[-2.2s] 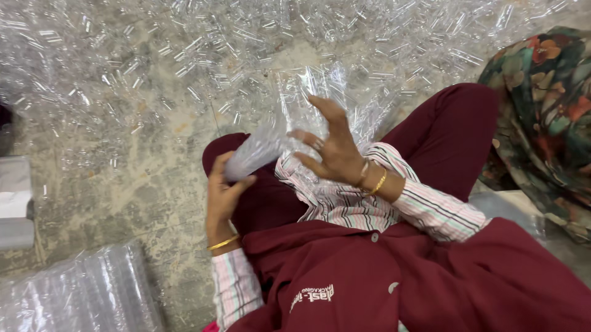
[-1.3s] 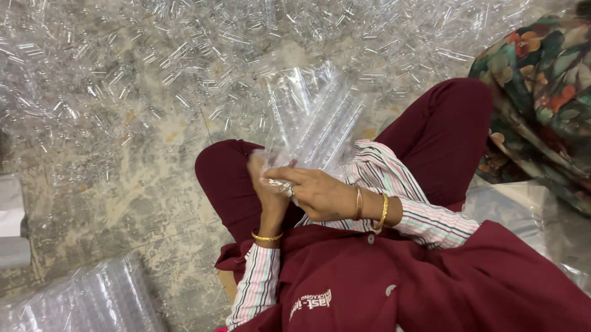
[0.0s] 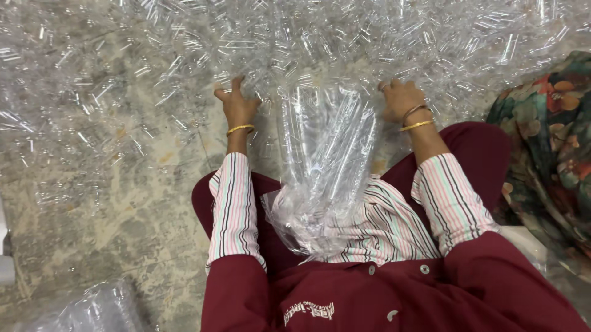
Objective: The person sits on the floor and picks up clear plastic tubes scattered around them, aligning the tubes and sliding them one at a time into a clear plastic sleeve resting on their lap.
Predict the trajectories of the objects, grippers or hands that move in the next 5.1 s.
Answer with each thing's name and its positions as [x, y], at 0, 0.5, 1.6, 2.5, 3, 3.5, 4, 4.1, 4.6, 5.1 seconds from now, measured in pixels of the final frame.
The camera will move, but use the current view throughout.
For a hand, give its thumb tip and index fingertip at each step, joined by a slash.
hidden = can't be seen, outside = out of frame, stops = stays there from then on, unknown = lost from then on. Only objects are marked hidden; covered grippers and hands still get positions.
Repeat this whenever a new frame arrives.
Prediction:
stack of clear plastic tubes: hidden [357, 85] [323, 109] [326, 109] [328, 106] [316, 110] [340, 85] [346, 82] [346, 88] [344, 91]
left hand: [257, 97]/[242, 72] [263, 88]/[265, 79] [301, 109]/[305, 105] [255, 107]/[261, 96] [269, 109]/[264, 91] [292, 95]/[310, 85] [280, 56]/[271, 26] [290, 66]/[285, 37] [324, 103]/[336, 74] [329, 110]/[333, 85]
right hand: [385, 110]/[379, 85] [352, 97]/[369, 74] [335, 112]/[344, 85] [323, 126]/[320, 99] [333, 105]/[322, 93] [324, 117]/[317, 122] [343, 86]/[334, 81] [348, 83]/[342, 70] [361, 74]/[336, 77] [358, 72]/[335, 79]

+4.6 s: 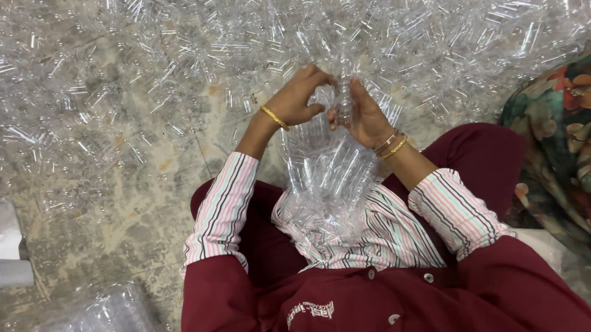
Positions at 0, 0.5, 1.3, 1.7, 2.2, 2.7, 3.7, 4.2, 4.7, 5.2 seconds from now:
clear plastic sleeve of tubes: [344, 168] [344, 168] [344, 168] [344, 168] [344, 168] [344, 168] [322, 204] [315, 198] [334, 174] [333, 175]
stack of clear plastic tubes: [344, 94] [342, 95] [343, 89] [350, 89] [352, 87] [351, 109] [293, 222] [264, 232] [311, 173] [319, 168]
left hand: [321, 110]/[332, 79] [328, 115]/[331, 88] [251, 51]/[242, 23] [248, 58]/[243, 33] [239, 48]/[240, 32] [288, 105]/[293, 90] [272, 256]/[261, 226] [233, 270]/[217, 249] [285, 197]/[275, 191] [290, 193]/[280, 191]
right hand: [359, 79]/[333, 82] [356, 76]/[333, 83] [357, 75]/[328, 85] [368, 67]/[339, 75] [369, 71]/[339, 77] [367, 90]/[332, 104] [311, 246]/[299, 247] [339, 199]/[304, 187] [302, 242]/[266, 237] [302, 256]/[268, 253]

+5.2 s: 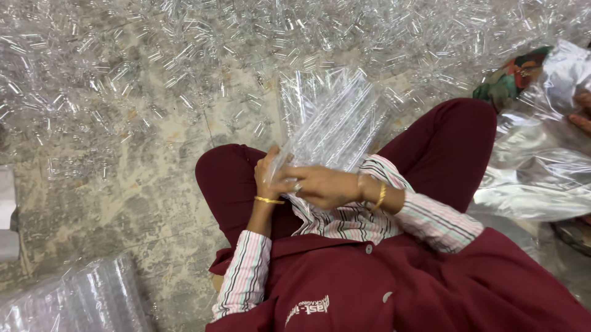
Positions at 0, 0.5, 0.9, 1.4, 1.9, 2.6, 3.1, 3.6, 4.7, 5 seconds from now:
stack of clear plastic tubes: hidden hidden hidden [326, 70] [344, 53] [337, 63] [363, 48] [362, 50] [373, 36] [380, 33]
left hand: [290, 157]/[281, 157] [265, 134]/[266, 98] [252, 70]/[236, 68] [329, 72]/[319, 62] [269, 66]/[280, 48] [308, 58]/[328, 45] [328, 40]/[334, 27] outside [337, 28]/[325, 2] [328, 33]/[322, 7]
right hand: [302, 196]/[272, 186] [395, 108]/[394, 93] [389, 82]/[393, 63] [336, 93]/[334, 60] [347, 54]/[340, 48] [334, 71]/[330, 61] [374, 29]/[356, 37] [373, 28]/[349, 49] [390, 16]/[366, 27] [400, 12]/[372, 22]

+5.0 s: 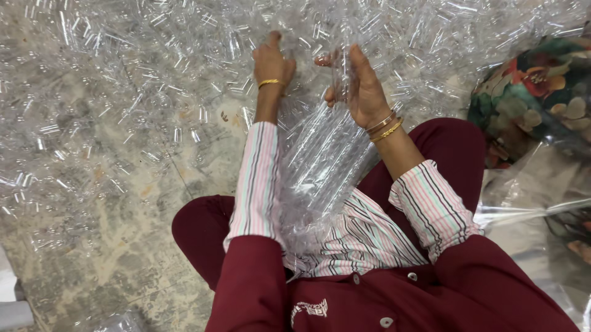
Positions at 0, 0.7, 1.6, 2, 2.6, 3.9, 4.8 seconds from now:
clear plastic sleeve of tubes: [325, 164] [325, 164] [325, 164] [325, 164] [325, 164] [310, 155] [300, 155]
stack of clear plastic tubes: [343, 70] [350, 70] [323, 81] [341, 85] [277, 121] [256, 205] hidden
left hand: [288, 53]/[275, 25] [272, 64]/[273, 38] [260, 70]/[262, 54] [242, 74]/[252, 51] [243, 110]/[253, 76] [238, 245]/[213, 230] [222, 213]/[219, 207]
right hand: [362, 48]/[333, 54] [375, 47]/[335, 55] [339, 70]/[314, 77] [359, 64]/[323, 78] [321, 137]/[298, 153] [256, 236]/[219, 234] [287, 291]/[256, 242]

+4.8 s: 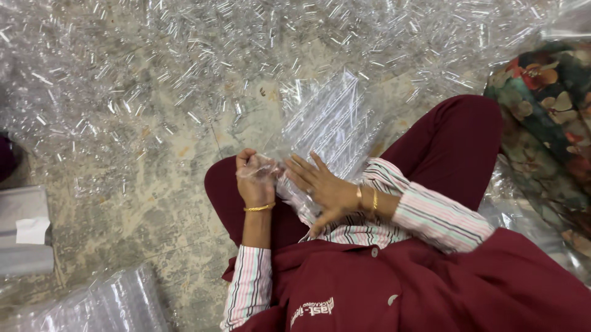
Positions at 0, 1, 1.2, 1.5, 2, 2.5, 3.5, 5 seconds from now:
clear plastic sleeve of tubes: [325, 131] [327, 155] [335, 156] [350, 174] [365, 248] [352, 241] [365, 212] outside
clear plastic sleeve of tubes: [297, 97] [297, 97] [297, 97] [297, 97] [297, 97] [297, 97] [297, 97] [321, 124]
left hand: [255, 157]/[253, 152] [284, 219]/[236, 155] [267, 176]/[269, 170] [279, 216]/[262, 223] outside [286, 318]/[261, 283] [353, 266]/[372, 217] outside
right hand: [307, 227]/[287, 171] [427, 110]/[393, 123] [447, 111]/[421, 116] [505, 109]/[495, 125] [562, 229]/[519, 192] [457, 246]/[425, 233] [399, 202]/[404, 223] [335, 137]/[354, 110]

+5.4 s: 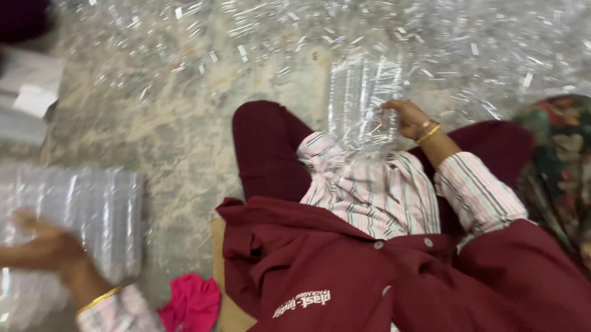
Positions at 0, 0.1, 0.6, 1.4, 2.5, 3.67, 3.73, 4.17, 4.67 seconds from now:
clear plastic sleeve of tubes: [365, 108] [369, 108] [379, 126] [362, 75] [366, 120] outside outside outside outside
left hand: [41, 201]/[1, 203] [128, 163]/[99, 156] [346, 128]/[347, 104] [335, 65]/[335, 55] [319, 98]/[322, 93] outside outside outside unknown
right hand: [382, 102]/[380, 104] [387, 99]/[384, 101] [410, 104]/[398, 107] [391, 95]/[403, 54] [406, 110]/[397, 115] [416, 90]/[414, 95] [416, 89]/[415, 96] [444, 99]/[441, 105] [477, 126]/[472, 127]

